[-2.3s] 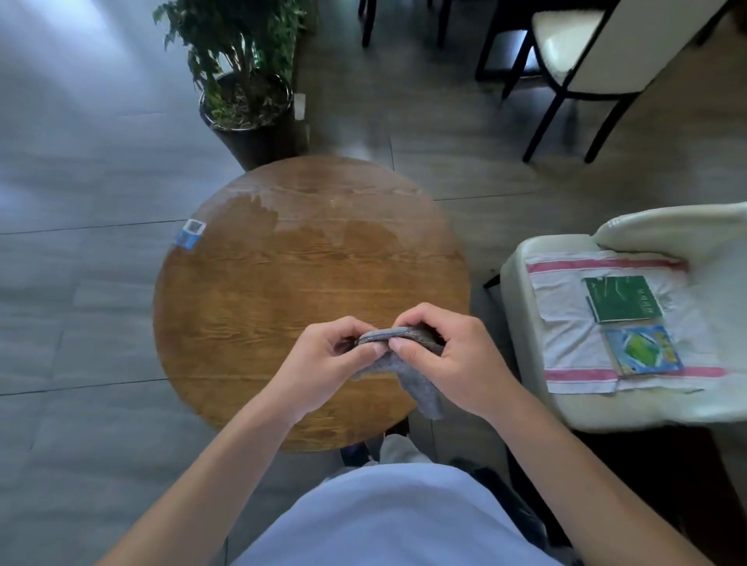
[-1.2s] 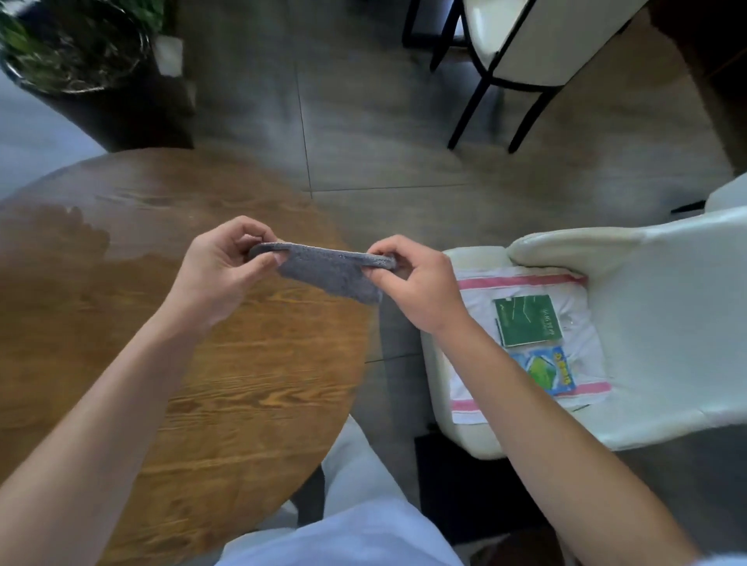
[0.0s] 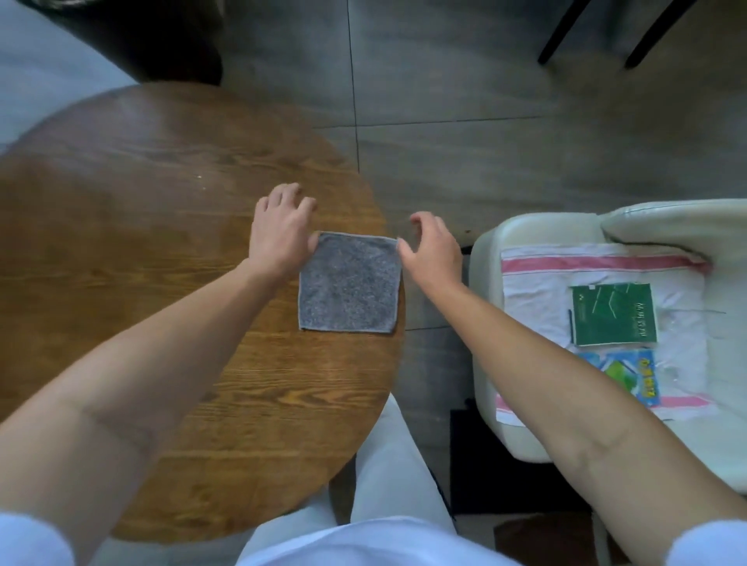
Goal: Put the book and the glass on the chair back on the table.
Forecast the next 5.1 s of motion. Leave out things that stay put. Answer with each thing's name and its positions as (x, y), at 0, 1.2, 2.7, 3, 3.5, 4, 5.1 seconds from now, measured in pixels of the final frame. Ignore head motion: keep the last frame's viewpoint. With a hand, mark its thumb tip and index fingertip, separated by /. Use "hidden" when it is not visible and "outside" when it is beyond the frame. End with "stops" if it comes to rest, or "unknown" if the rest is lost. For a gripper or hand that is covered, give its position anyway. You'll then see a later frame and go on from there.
green book: (614, 314) (614, 314) (614, 314) (614, 321) (596, 317) (615, 323) (563, 280)
blue book: (624, 376) (624, 376) (624, 376) (622, 383) (609, 380) (634, 384) (683, 385)

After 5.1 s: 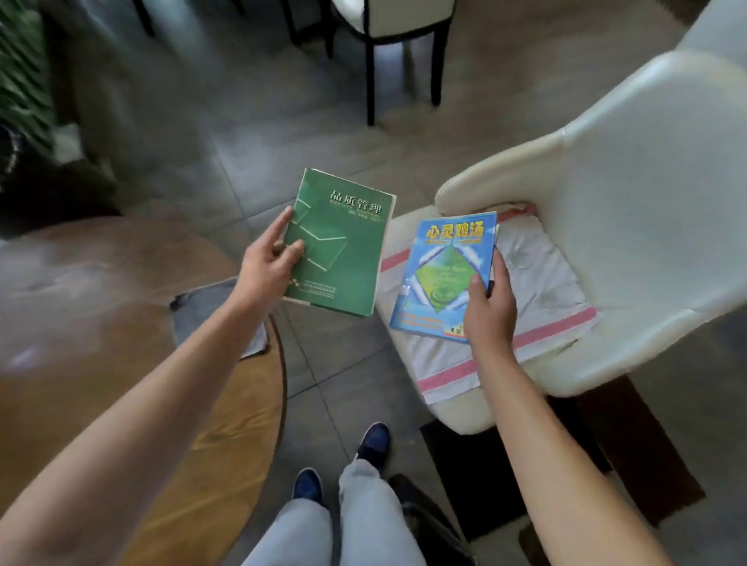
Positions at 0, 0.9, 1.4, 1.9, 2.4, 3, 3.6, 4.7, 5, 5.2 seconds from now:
green book: (338, 243) outside outside (1, 347) outside stops
blue book: (445, 277) (82, 312) (90, 317) (93, 320) stops
clear drinking glass: (521, 256) (521, 256) (521, 256) (521, 256) (521, 256) (521, 256) (521, 256) (523, 249) (521, 246) (509, 232)
clear drinking glass: (556, 300) (556, 300) (556, 300) (556, 300) (556, 300) (556, 300) (556, 300) (563, 297) (581, 292) (585, 289)
left hand: (298, 244)/(287, 208) outside outside outside (32, 317)/(25, 304) (302, 260)/(286, 231) (505, 246)/(489, 215) (543, 251)/(537, 230) (550, 247)/(540, 223) (541, 237)/(533, 207)
right hand: (477, 280)/(492, 251) (84, 305)/(93, 278) (93, 313)/(102, 282) (97, 319)/(116, 289) (191, 288)/(191, 270) (446, 318)/(466, 293) (565, 312)/(599, 313) (559, 285)/(583, 286) (574, 280)/(606, 282) (576, 281)/(611, 279)

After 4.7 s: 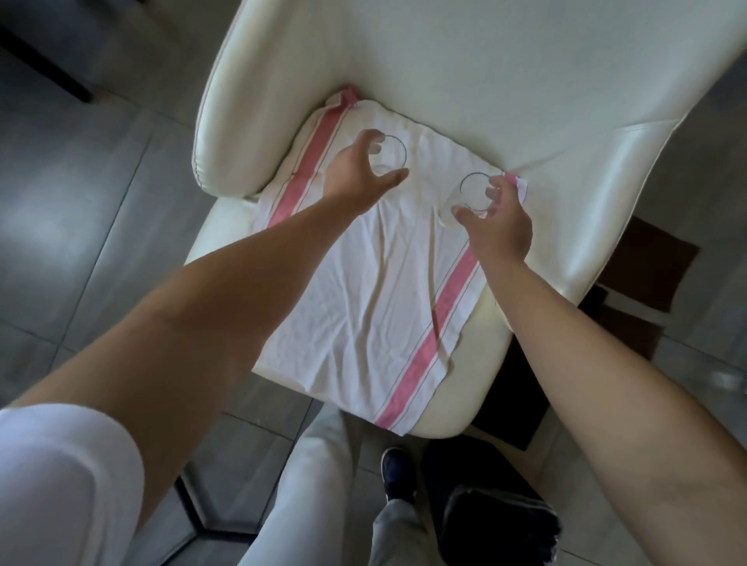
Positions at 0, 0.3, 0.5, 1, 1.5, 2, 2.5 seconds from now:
clear drinking glass: (385, 161) (371, 181) (326, 201) (29, 499) outside outside outside
clear drinking glass: (472, 198) (488, 197) (489, 211) (230, 401) outside outside outside
left hand: (405, 171)/(377, 138) (400, 199)/(362, 154) (354, 259)/(301, 187) outside outside outside outside
right hand: (456, 207)/(489, 182) (471, 225)/(519, 189) (474, 280)/(531, 227) outside outside outside outside

